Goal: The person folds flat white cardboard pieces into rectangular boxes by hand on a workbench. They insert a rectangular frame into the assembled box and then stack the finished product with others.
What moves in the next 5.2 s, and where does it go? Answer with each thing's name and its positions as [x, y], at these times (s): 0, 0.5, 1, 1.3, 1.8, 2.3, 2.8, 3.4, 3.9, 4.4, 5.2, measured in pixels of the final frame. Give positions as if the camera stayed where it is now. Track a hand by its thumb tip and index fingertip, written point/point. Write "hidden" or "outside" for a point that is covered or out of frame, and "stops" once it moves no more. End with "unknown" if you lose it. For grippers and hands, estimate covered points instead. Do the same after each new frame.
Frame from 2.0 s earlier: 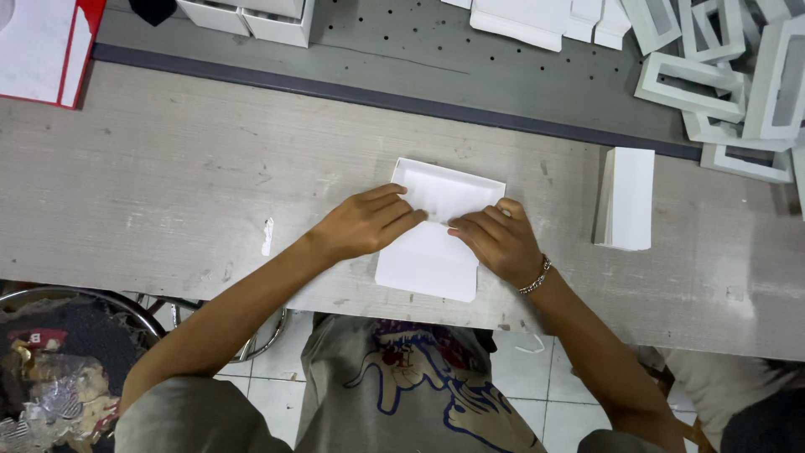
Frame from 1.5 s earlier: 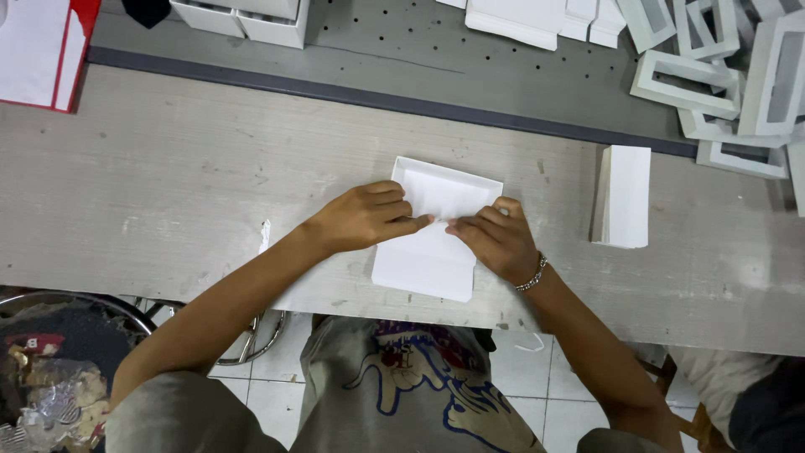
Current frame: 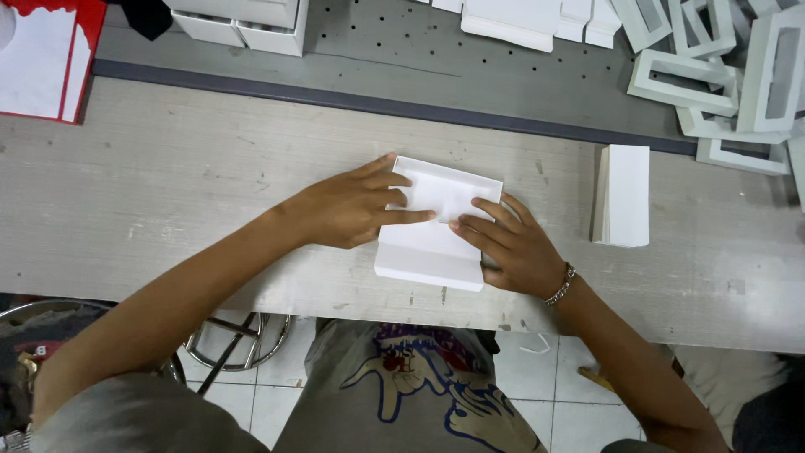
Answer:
white cardboard box tray: [440, 211] [445, 200] [445, 196] [448, 194] [438, 191] [440, 200] [444, 197] [462, 205] [460, 211] [451, 211] [450, 212]
left hand: [382, 225]/[429, 218] [390, 226]/[425, 219] [401, 227]/[412, 199] [404, 215]/[402, 202] [440, 240]/[442, 226] [435, 236]/[439, 230] [442, 232]/[438, 226] [411, 236]/[408, 227] [420, 246]/[423, 252] [413, 282]/[416, 257] [421, 278]/[418, 259]
right hand: [474, 258]/[452, 228] [478, 236]/[457, 221] [471, 219]/[474, 209] [455, 226]/[467, 214] [442, 231]/[458, 227] [466, 241]/[458, 239] [456, 260]/[463, 249] [433, 241]/[435, 237] [441, 254]/[442, 250] stops

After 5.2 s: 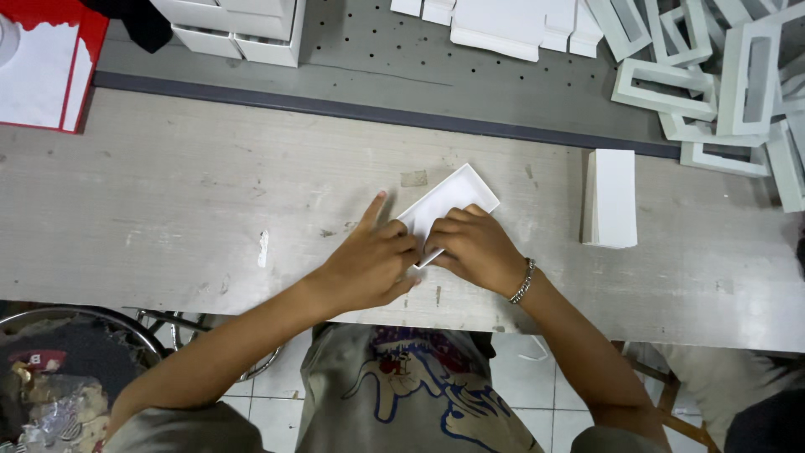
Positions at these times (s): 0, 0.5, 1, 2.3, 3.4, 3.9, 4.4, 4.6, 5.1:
white cardboard box tray: [443, 215] [427, 229] [441, 225] [444, 219] [448, 227] [448, 228] stops
white rectangular card liner: [615, 198] [615, 198] [615, 198] [623, 194] [450, 229] [450, 229] [441, 232] stops
left hand: [415, 280]/[412, 262] [394, 259]/[385, 246] [415, 244]/[396, 177] [416, 248]/[407, 180] [414, 259]/[408, 183] [413, 261]/[406, 184] [408, 229]/[416, 219] [400, 238]/[404, 217] [394, 233]/[400, 219]
right hand: [434, 261]/[435, 253] [443, 253]/[478, 190] [452, 253]/[478, 193] [638, 215]/[656, 212] [469, 220]/[469, 209] [469, 218]/[470, 207] [458, 228]/[476, 220] [460, 229]/[467, 225] [477, 251]/[479, 239]

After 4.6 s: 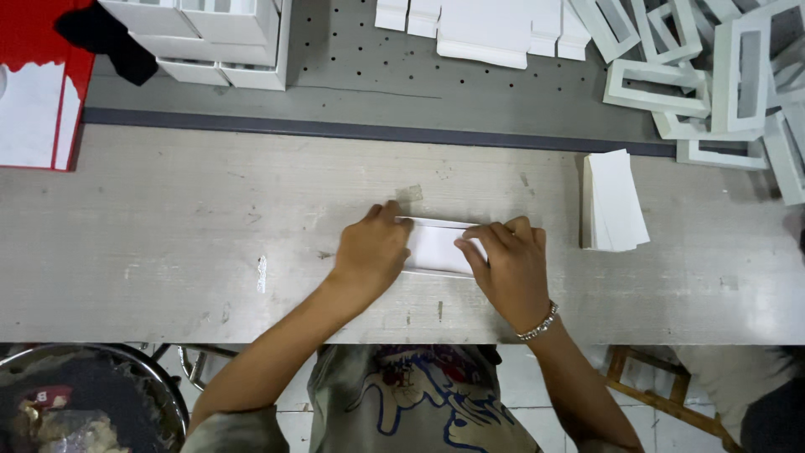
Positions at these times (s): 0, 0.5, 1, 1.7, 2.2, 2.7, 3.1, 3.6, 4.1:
white cardboard box tray: [440, 248] [443, 245] [426, 245] [426, 244] [440, 246] [432, 245] [441, 249] [472, 251] [454, 247]
white rectangular card liner: [440, 248] [444, 247] [431, 249] [444, 249] [454, 249] [447, 250] [456, 254] [488, 245] [457, 248]
white rectangular foam frame: [741, 74] [741, 74] [741, 74] [741, 74] [741, 74] [758, 72] [643, 140] [482, 246] [455, 246]
left hand: [400, 254]/[403, 233] [393, 248]/[398, 234] [443, 301]/[440, 266] [441, 326]/[467, 265] [445, 297]/[469, 259] [413, 276]/[396, 187] [412, 278]/[407, 193] [433, 267]/[446, 203] [408, 275]/[411, 215]
right hand: [459, 243]/[466, 239] [478, 263]/[480, 251] [474, 295]/[474, 264] [464, 282]/[473, 225] [478, 284]/[480, 233] [741, 104]/[799, 94] [642, 186]/[703, 147] [535, 232]/[523, 223] [485, 281]/[489, 222]

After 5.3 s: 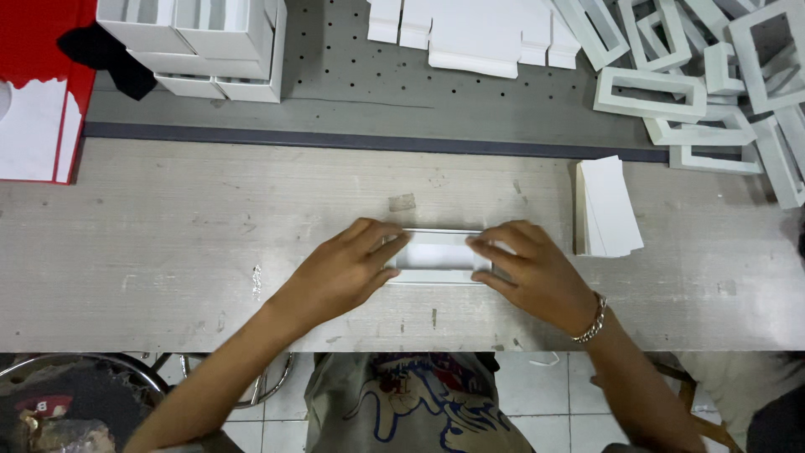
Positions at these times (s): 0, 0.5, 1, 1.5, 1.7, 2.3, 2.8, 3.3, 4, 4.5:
white cardboard box tray: [439, 257] [436, 259] [436, 262] [444, 260] [439, 258] [436, 259] [434, 263] [444, 266] [248, 14] outside
white rectangular card liner: [439, 257] [437, 258] [438, 256] [446, 255] [444, 256] [436, 260] [429, 264] [369, 188] [242, 28] outside
white rectangular foam frame: [439, 257] [437, 258] [437, 259] [446, 258] [440, 258] [438, 258] [434, 263] [441, 265] [242, 10] outside
left hand: [394, 268]/[406, 240] [387, 262]/[404, 254] [395, 260]/[405, 257] [413, 260]/[421, 256] [456, 292]/[461, 264] [467, 328]/[479, 276] [391, 300]/[392, 226] [396, 297]/[399, 230] [187, 63]/outside outside
right hand: [475, 275]/[470, 248] [472, 276]/[460, 254] [473, 278]/[457, 254] [472, 269]/[462, 255] [491, 284]/[490, 270] [487, 292]/[483, 236] [450, 322]/[447, 289] [409, 328]/[393, 280] [459, 224]/[479, 179] [460, 220]/[471, 183]

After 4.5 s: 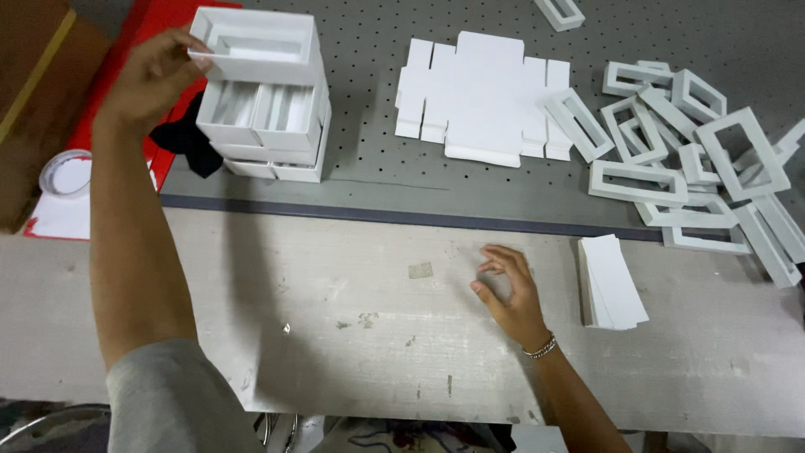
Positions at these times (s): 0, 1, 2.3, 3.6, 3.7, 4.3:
flat white die-cut cardboard blank: [485, 98] [493, 92] [458, 269] [449, 274] [436, 278] [431, 292]
left hand: [207, 61]/[205, 53] [400, 314]/[401, 269] [412, 305]/[411, 268] [417, 337]/[443, 290] [405, 336]/[435, 294] [393, 333]/[414, 319]
right hand: [473, 284]/[482, 251] [479, 154]/[474, 123] [455, 320]/[448, 324] [468, 319]/[460, 296] [450, 339]/[444, 314] [477, 337]/[457, 318]

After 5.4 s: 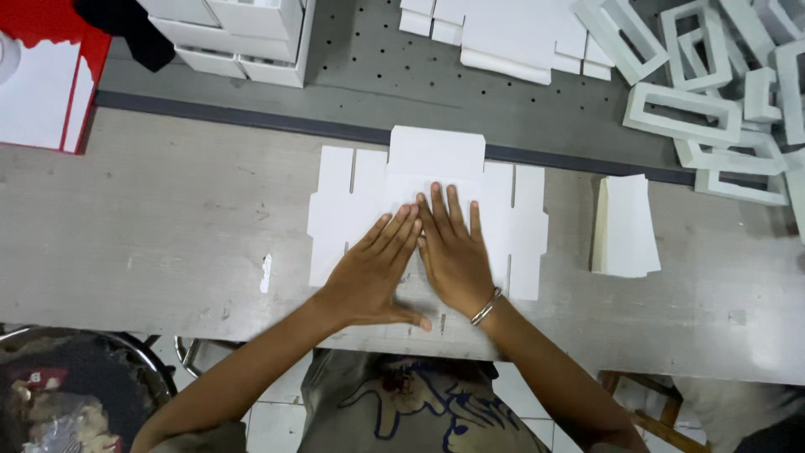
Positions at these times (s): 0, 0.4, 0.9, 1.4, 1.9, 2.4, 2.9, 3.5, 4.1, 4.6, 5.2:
flat white die-cut cardboard blank: [430, 220] [425, 215] [428, 217] [426, 212] [427, 215] [424, 215] [425, 213] [424, 213] [414, 245] [451, 192] [437, 224]
left hand: [431, 335]/[421, 227] [399, 241]/[403, 228] [392, 279]/[402, 278] [406, 314]/[408, 259] [405, 357]/[409, 257] [409, 274]/[415, 245] [405, 232]/[412, 215] [416, 227]/[424, 188] [407, 299]/[402, 293] [340, 238]/[371, 225] [388, 284]/[426, 265]
right hand: [422, 240]/[419, 198] [469, 240]/[477, 231] [466, 288]/[449, 277] [460, 292]/[447, 261] [391, 330]/[403, 264] [441, 277]/[439, 242] [450, 235]/[438, 213] [437, 230]/[432, 187] [498, 205]/[497, 167] [541, 196]/[549, 178] [466, 371]/[478, 373]

